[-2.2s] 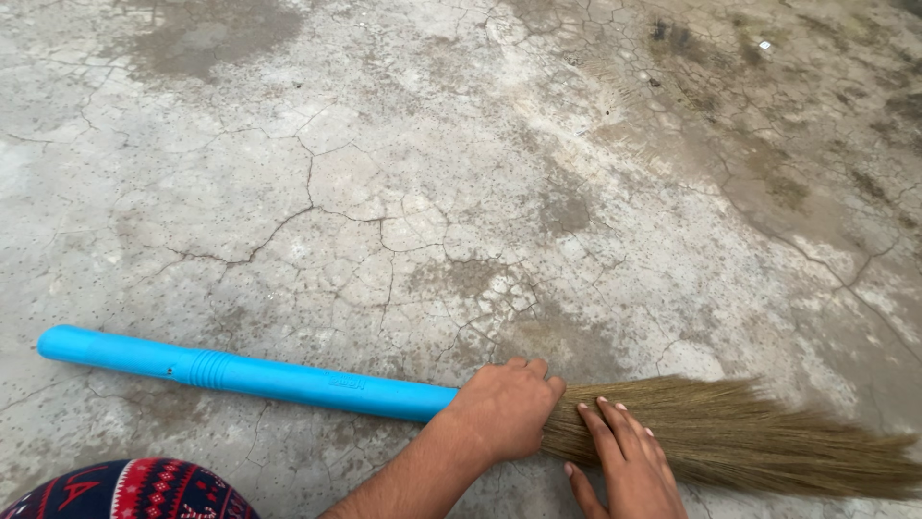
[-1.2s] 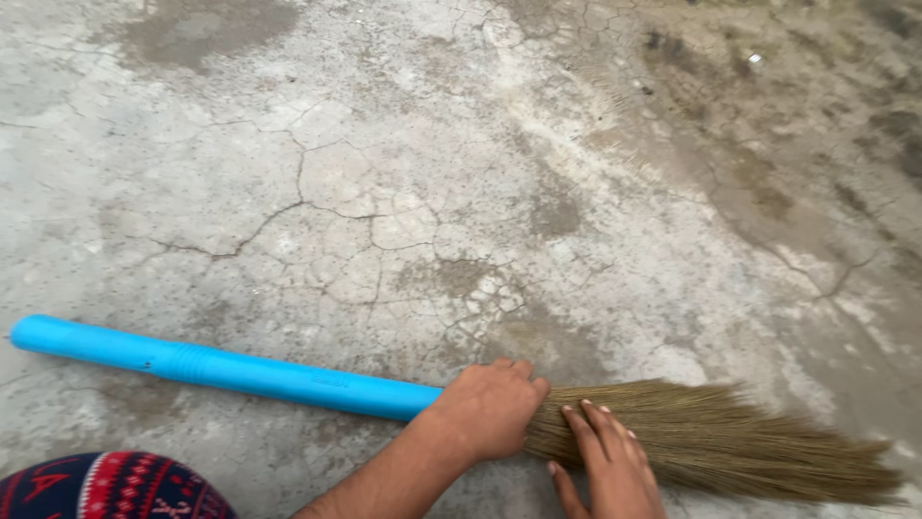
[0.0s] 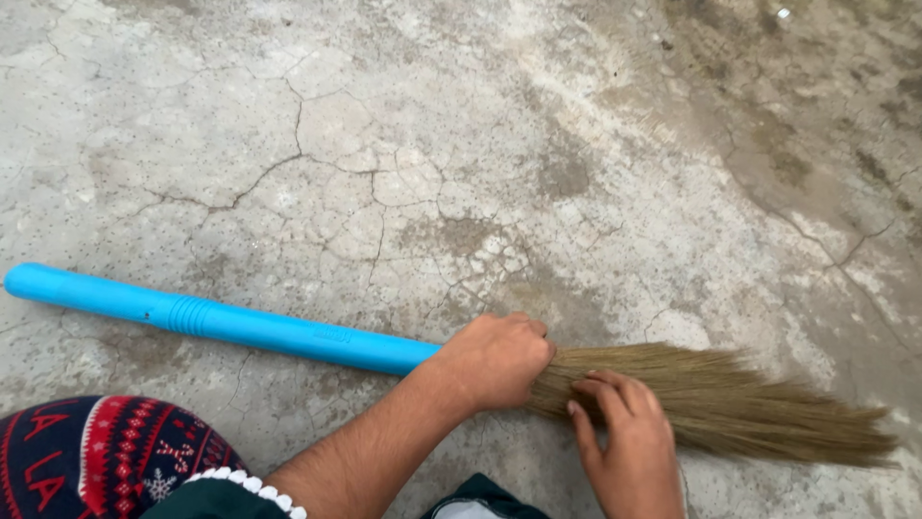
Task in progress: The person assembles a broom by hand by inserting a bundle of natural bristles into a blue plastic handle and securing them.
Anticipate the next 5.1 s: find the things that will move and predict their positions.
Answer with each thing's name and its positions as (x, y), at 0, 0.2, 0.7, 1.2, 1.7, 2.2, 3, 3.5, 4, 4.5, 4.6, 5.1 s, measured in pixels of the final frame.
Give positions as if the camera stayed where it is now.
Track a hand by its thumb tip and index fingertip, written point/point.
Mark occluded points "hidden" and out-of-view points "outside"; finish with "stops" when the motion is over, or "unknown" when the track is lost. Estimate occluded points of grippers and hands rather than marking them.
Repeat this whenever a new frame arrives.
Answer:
grass broom with blue plastic handle: (447, 362) (448, 364) (444, 359) (450, 356) (448, 357) (444, 361) (446, 356) (443, 355) (444, 355) (437, 369) (435, 360) (428, 359)
left hand: (521, 375)/(531, 363) (518, 374)/(531, 365) (542, 376)/(550, 357) (528, 391)/(551, 357) (545, 394)/(540, 381) (539, 379)/(555, 363) (538, 373)/(570, 375) (537, 424)/(571, 316) (470, 381)/(482, 336) (489, 418)/(460, 382) (491, 411)/(449, 370) (501, 403)/(457, 374)
right hand: (574, 408)/(580, 382) (587, 403)/(593, 398) (588, 408)/(594, 376) (608, 390)/(612, 375) (585, 407)/(588, 377) (577, 423)/(588, 376) (564, 417)/(586, 366) (599, 416)/(647, 364) (586, 408)/(603, 348) (540, 424)/(562, 348) (544, 415)/(572, 343) (552, 402)/(578, 343)

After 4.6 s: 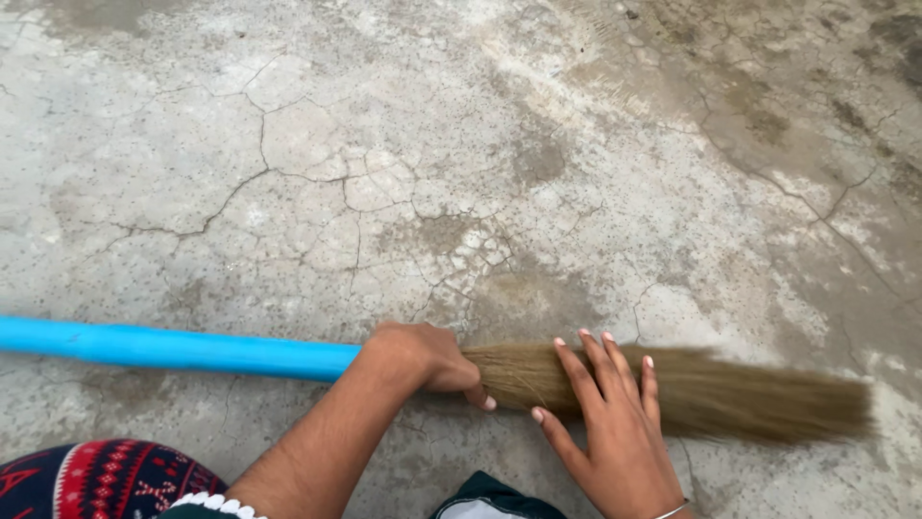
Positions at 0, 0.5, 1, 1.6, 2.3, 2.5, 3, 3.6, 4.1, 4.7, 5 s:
grass broom with blue plastic handle: (421, 368) (415, 367) (421, 351) (440, 355) (443, 351) (440, 350) stops
left hand: (482, 414)/(438, 376) (492, 405)/(447, 378) (474, 367)/(455, 318) (516, 375)/(536, 339) (533, 370)/(541, 371) (533, 373)/(541, 374) (551, 367)/(550, 370) (539, 362)/(547, 363) (557, 359)/(556, 360) (559, 355)/(558, 358) (560, 363)/(559, 361)
right hand: (537, 412)/(558, 335) (544, 397)/(566, 334) (575, 375)/(574, 350) (579, 377)/(588, 373) (589, 382)/(589, 375) (571, 381)/(582, 352) (588, 375)/(588, 360) (634, 361)/(636, 348) (583, 378)/(587, 359) (548, 397)/(553, 382) (569, 381)/(583, 356)

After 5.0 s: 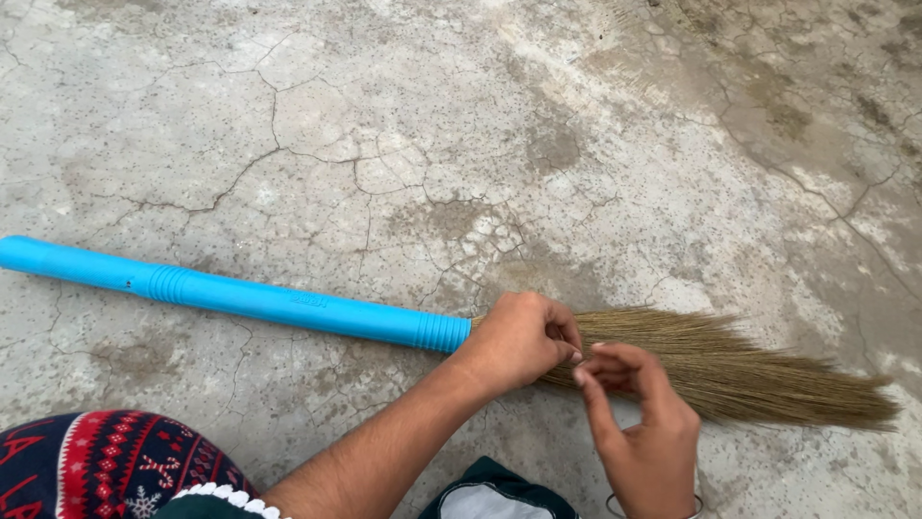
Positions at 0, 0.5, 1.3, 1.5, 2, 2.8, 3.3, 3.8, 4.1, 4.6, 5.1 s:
left hand: (574, 355)/(573, 353) (563, 366)/(579, 370) (566, 354)/(570, 357) (567, 354)/(566, 357) (568, 382)/(573, 381) (554, 382)/(573, 384) (567, 364)/(569, 368) (560, 360)/(576, 345) (563, 361)/(566, 351) (556, 357)/(565, 358) (555, 361)/(566, 358)
right hand: (583, 373)/(599, 348) (609, 364)/(627, 346) (581, 381)/(599, 365) (590, 378)/(605, 358) (602, 377)/(620, 356) (607, 373)/(622, 352) (614, 365)/(637, 344) (605, 370)/(603, 355) (634, 364)/(636, 345) (638, 365)/(661, 341) (586, 375)/(588, 358)

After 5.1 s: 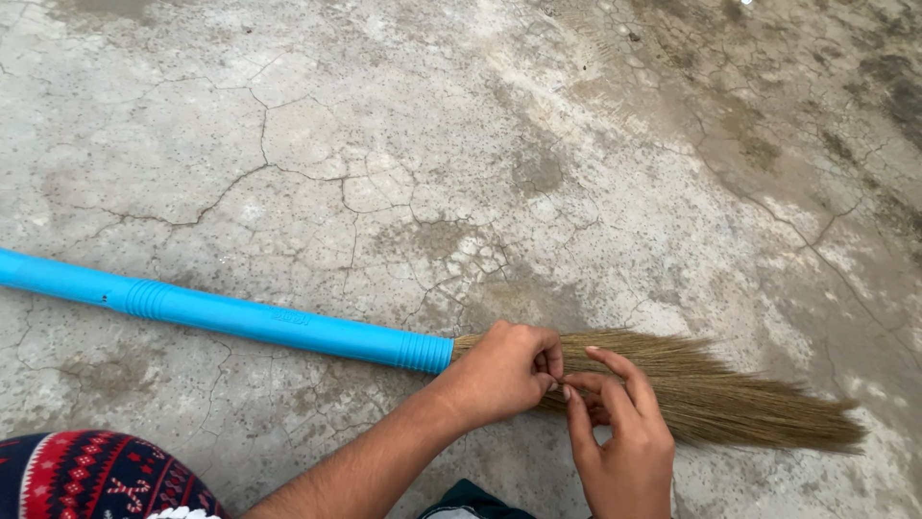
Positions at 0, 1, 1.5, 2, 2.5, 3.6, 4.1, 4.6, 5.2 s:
left hand: (542, 380)/(553, 377) (538, 382)/(556, 386) (538, 380)/(553, 382) (540, 378)/(554, 379) (545, 375)/(556, 371) (535, 366)/(546, 368) (528, 271)/(518, 268) (471, 260)/(509, 304) (528, 311)/(605, 378)
right hand: (572, 395)/(574, 378) (589, 384)/(624, 363) (594, 393)/(603, 390) (683, 383)/(685, 392) (556, 402)/(572, 362) (695, 368)/(698, 362) (756, 396)/(637, 362) (717, 374)/(611, 343) (663, 374)/(558, 344)

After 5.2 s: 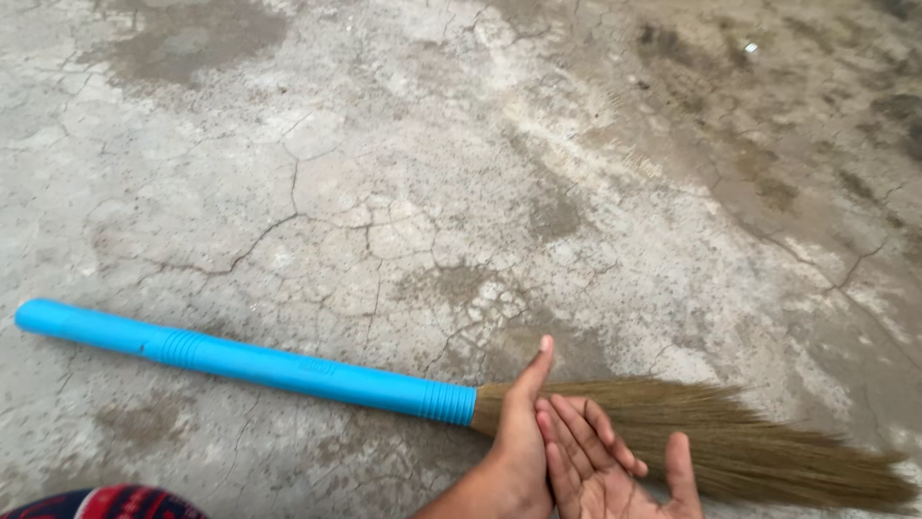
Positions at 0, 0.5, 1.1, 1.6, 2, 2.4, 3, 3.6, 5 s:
grass broom with blue plastic handle: (455, 404) (455, 404) (455, 404) (455, 404) (405, 400) (381, 456) (391, 505) (395, 470) (391, 482)
left hand: (545, 344)/(625, 413) (507, 295)/(586, 346) (547, 300)/(566, 330) (555, 375)/(528, 375) (490, 356)/(498, 331) (501, 408)/(516, 356) (545, 422)/(524, 392) (555, 454)/(550, 416) (556, 444)/(560, 420)
right hand: (685, 409)/(576, 377) (715, 412)/(589, 367) (676, 383)/(589, 387) (589, 408)/(575, 391) (633, 423)/(637, 400) (568, 468)/(597, 378) (603, 465)/(620, 448) (610, 456)/(613, 434) (622, 466)/(645, 433)

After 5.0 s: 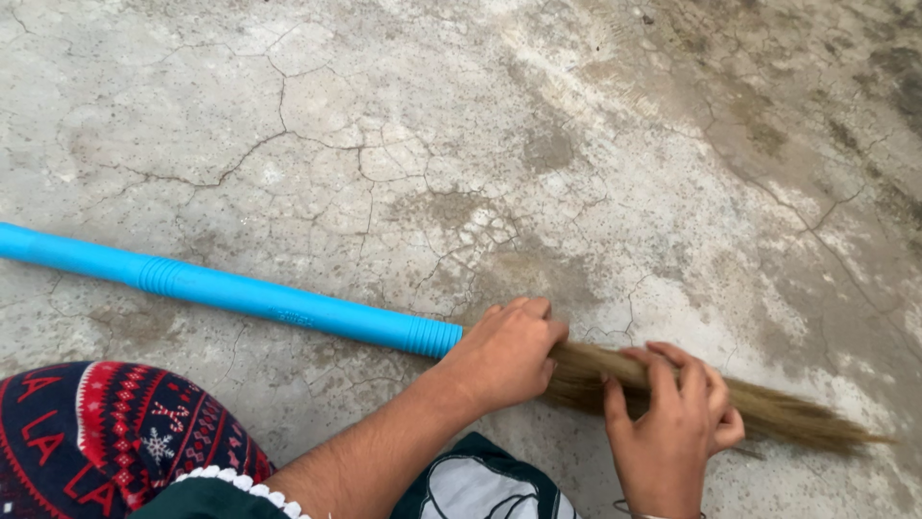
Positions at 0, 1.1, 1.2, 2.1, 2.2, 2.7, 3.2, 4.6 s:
grass broom with blue plastic handle: (441, 339) (446, 339) (447, 337) (445, 314) (439, 310) (442, 323) (428, 320) (425, 315)
left hand: (550, 364)/(554, 344) (536, 366)/(558, 326) (531, 365)/(556, 307) (487, 350)/(520, 284) (484, 348)/(503, 275) (494, 361)/(499, 324) (489, 364)/(474, 329) (509, 357)/(522, 342)
right hand: (605, 387)/(628, 360) (646, 371)/(664, 369) (663, 366)/(676, 358) (579, 393)/(590, 354) (577, 394)/(589, 351) (569, 412)/(594, 318) (604, 418)/(605, 357) (598, 389)/(602, 366)

